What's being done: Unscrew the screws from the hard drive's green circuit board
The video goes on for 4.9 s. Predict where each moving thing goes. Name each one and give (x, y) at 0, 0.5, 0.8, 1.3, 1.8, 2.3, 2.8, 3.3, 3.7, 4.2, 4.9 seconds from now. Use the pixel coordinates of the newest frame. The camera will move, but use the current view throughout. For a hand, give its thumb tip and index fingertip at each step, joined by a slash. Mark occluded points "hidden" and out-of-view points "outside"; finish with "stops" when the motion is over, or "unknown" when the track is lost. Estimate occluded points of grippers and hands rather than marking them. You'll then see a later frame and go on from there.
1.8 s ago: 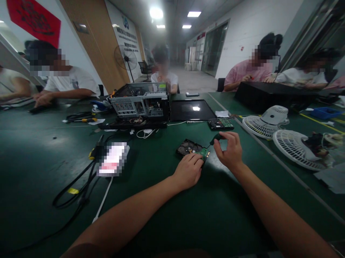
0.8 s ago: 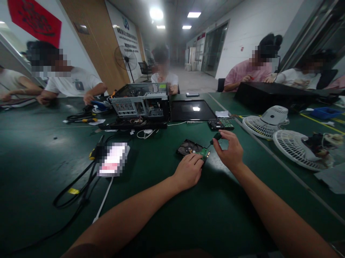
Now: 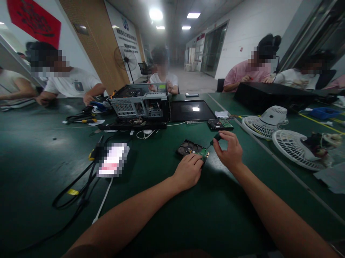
dark green-handled screwdriver: (215, 139) (215, 140) (216, 141) (215, 140) (215, 140) (213, 140) (214, 139) (214, 140) (215, 139) (217, 138) (239, 136)
right hand: (215, 141)/(220, 135) (216, 141)/(220, 134) (214, 142)/(220, 135) (216, 142)/(220, 133) (216, 142)/(219, 133) (215, 142)/(218, 133) (214, 142)/(219, 134) (215, 141)/(220, 134) (215, 141)/(220, 134) (216, 140)/(223, 130) (232, 133)/(243, 133)

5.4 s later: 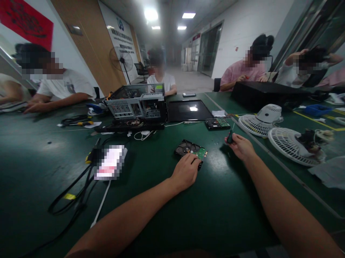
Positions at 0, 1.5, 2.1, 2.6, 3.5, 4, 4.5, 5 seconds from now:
dark green-handled screwdriver: (230, 137) (210, 150) (210, 150) (208, 152) (211, 147) (212, 145) (213, 146) (211, 149)
left hand: (196, 166)/(202, 162) (197, 165)/(196, 157) (197, 165)/(196, 156) (196, 165)/(196, 156) (195, 164)/(194, 151) (197, 163)/(184, 143) (198, 164)/(200, 154) (197, 164)/(199, 160)
right hand: (231, 132)/(232, 135) (205, 153)/(205, 152) (203, 153)/(203, 153) (202, 156)/(202, 156) (205, 150)/(205, 150) (206, 148)/(207, 149) (206, 147)/(205, 148) (205, 151)/(203, 152)

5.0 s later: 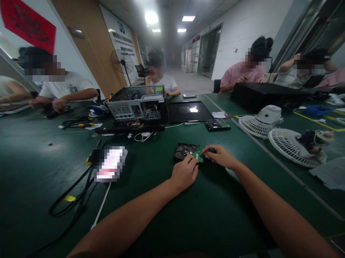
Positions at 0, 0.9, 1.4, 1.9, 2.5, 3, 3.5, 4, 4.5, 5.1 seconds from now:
dark green-handled screwdriver: (211, 150) (219, 140) (219, 136) (211, 139) stops
right hand: (205, 152)/(203, 153) (214, 141)/(218, 134) (216, 137)/(222, 128) (208, 143)/(212, 131) (209, 144)/(209, 130) (208, 144)/(212, 132) stops

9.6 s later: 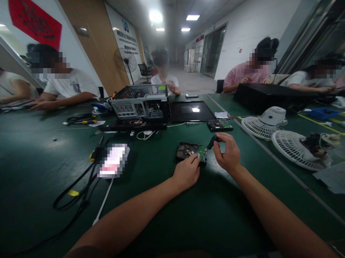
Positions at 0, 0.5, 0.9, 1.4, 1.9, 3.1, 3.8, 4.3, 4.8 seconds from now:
right hand: (215, 143)/(217, 136) (216, 143)/(218, 136) (214, 144)/(215, 136) (213, 144)/(217, 136) (210, 146)/(215, 135) (210, 145)/(212, 134) (210, 144)/(212, 135) (210, 143)/(211, 138) (216, 138)/(210, 139)

